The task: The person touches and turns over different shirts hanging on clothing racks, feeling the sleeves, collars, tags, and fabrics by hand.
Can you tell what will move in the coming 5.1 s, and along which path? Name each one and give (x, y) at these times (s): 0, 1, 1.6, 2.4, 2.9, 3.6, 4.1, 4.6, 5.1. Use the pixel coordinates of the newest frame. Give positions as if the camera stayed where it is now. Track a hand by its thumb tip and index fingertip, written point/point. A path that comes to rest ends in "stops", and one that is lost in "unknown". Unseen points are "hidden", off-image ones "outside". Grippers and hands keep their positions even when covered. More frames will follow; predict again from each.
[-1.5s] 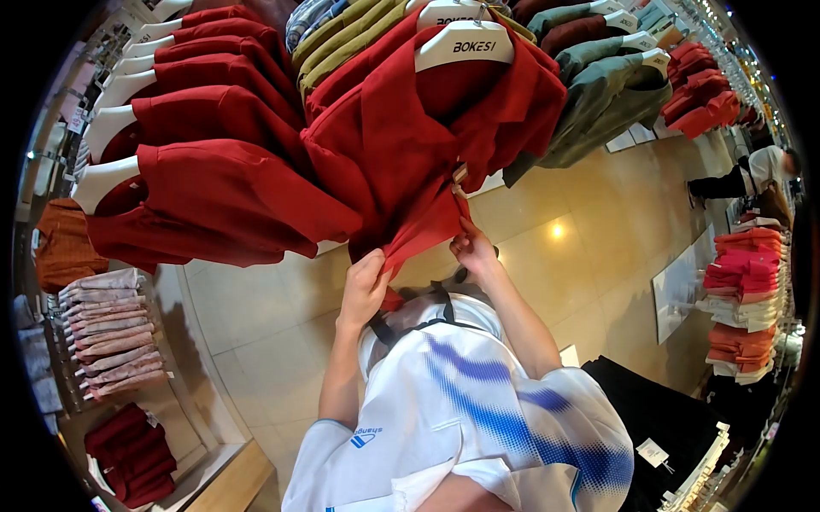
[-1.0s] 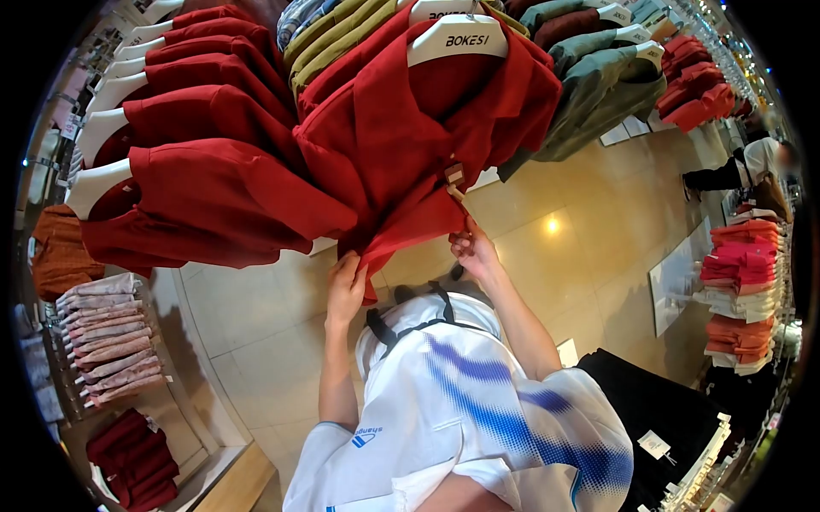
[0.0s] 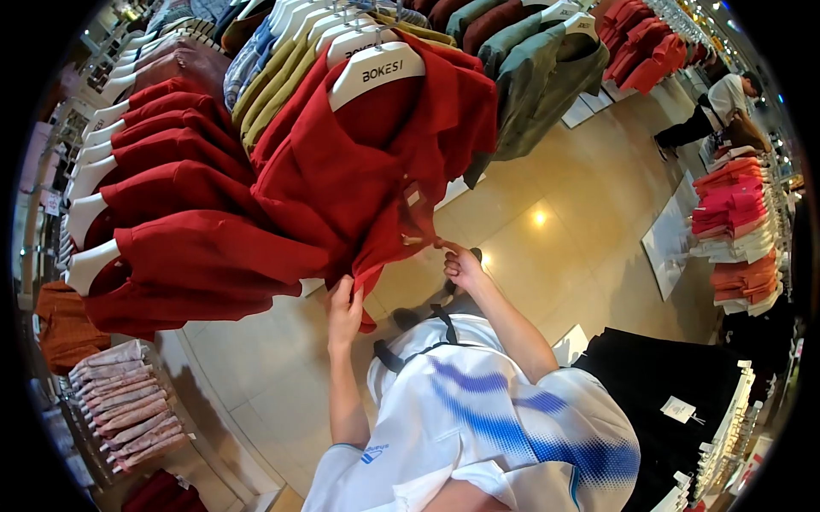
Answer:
red collared shirt on hanger: (372, 160) (420, 138) stops
sage green blouse on hanger: (545, 90) (545, 90) (533, 91) (594, 77) (605, 79) (616, 81) (611, 87) (603, 87) (595, 88)
left hand: (360, 282)/(355, 287) (473, 253)/(462, 251) (518, 231)/(505, 235) (590, 178)/(572, 156) (577, 150)/(576, 156) (595, 134)/(595, 148) (582, 118)/(581, 128) (567, 85)/(568, 94) (546, 84)/(548, 93)
right hand: (449, 243)/(444, 244) (560, 125)/(568, 119) (551, 128)/(550, 124) (587, 128)/(588, 129) (602, 127)/(590, 127) (600, 155)/(598, 136) (590, 153)/(587, 142) (588, 154)/(582, 152) (588, 147)/(581, 155)

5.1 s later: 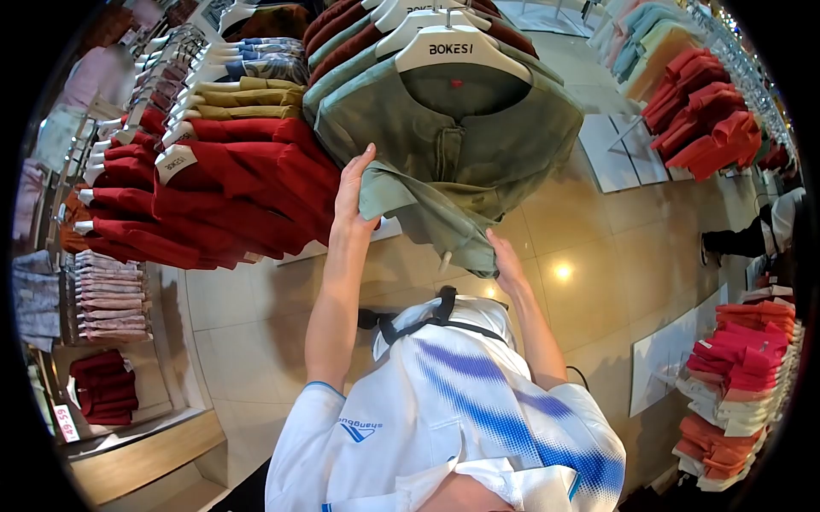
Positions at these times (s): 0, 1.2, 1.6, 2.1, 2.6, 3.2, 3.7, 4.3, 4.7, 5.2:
sage green blouse on hanger: (448, 154) (453, 156) (451, 165) (450, 150) (443, 152) (438, 145) (434, 149) (432, 156) (436, 155) (427, 161)
left hand: (373, 146)/(370, 159) (457, 234)/(436, 216) (406, 247)/(406, 240) (396, 243)/(401, 241) (393, 207)/(404, 202) (413, 202)/(419, 198) (398, 203)/(412, 200) (281, 250)/(303, 231) (380, 247)/(422, 252) (376, 256)/(387, 247)
right hand: (491, 231)/(477, 239) (533, 240)/(510, 221) (570, 227)/(551, 205) (533, 217)/(521, 206) (517, 225)/(505, 223) (460, 240)/(445, 246) (437, 229)/(425, 234) (485, 228)/(448, 227) (436, 246)/(423, 252) (463, 237)/(465, 246)

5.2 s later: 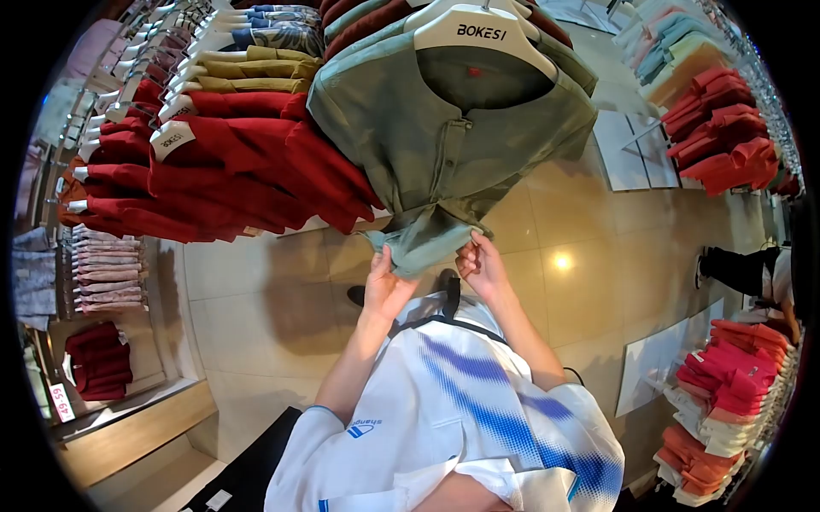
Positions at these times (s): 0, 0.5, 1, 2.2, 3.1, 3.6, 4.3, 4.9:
sage green blouse on hanger: (448, 151) (447, 150) (445, 151) (457, 150) (463, 144) (462, 129) stops
maroon buttoned blouse on hanger: (361, 26) (361, 26) (361, 26) (361, 26) (361, 26) (361, 26) (361, 26) (490, 67)
left hand: (385, 247)/(397, 238) (331, 247)/(348, 232) (316, 245)/(335, 231) (329, 244)/(343, 236) (357, 259)/(348, 256) (387, 255)/(377, 255) (405, 106)/(399, 101) (604, 38)/(607, 31)
right hand: (477, 232)/(477, 241) (506, 212)/(499, 213) (532, 211)/(525, 220) (524, 221)/(518, 234) (514, 225)/(508, 232) (521, 175)/(512, 180) (566, 13)/(565, 1) (555, 50)/(542, 29)

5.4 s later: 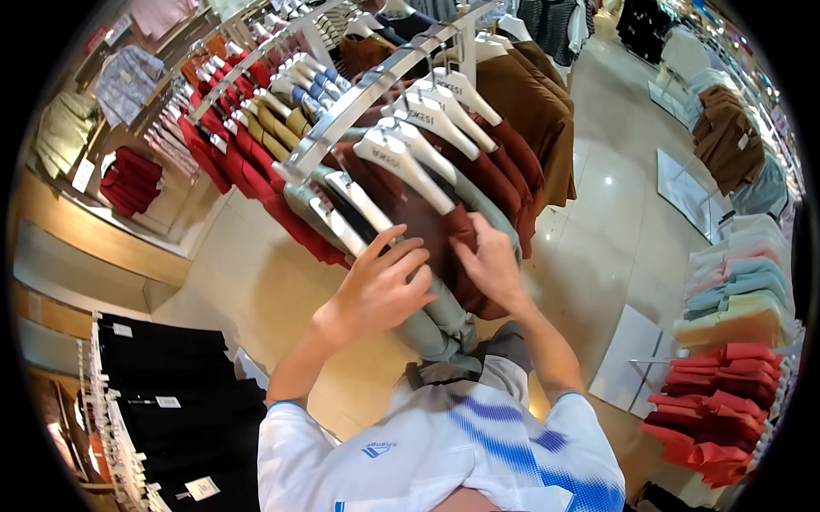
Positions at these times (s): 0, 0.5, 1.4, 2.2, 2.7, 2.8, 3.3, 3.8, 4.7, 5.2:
sage green blouse on hanger: (391, 307) (400, 309) (304, 231) stops
maroon buttoned blouse on hanger: (429, 230) (504, 253) (618, 239) (605, 252) (635, 232) (653, 234) (644, 386) (519, 310) (411, 348) (387, 307)
sage green blouse on hanger: (423, 284) (427, 286) (475, 283) (448, 286) (308, 185) stops
sage green blouse on hanger: (468, 192) (468, 192) (467, 227) (455, 258) (322, 163) stops
left hand: (425, 293)/(416, 279) (440, 270)/(433, 256) (483, 234)/(474, 194) (503, 254)/(470, 216) (564, 231)/(552, 185) (559, 252)/(556, 212) (405, 451)/(414, 436) (379, 411)/(392, 391) (350, 405)/(353, 387) (345, 400)/(349, 386)
right hand: (456, 236)/(466, 221) (607, 240)/(605, 213) (700, 223)/(691, 208) (691, 236)/(684, 219) (772, 291)/(766, 247) (788, 323)/(787, 277) unknown

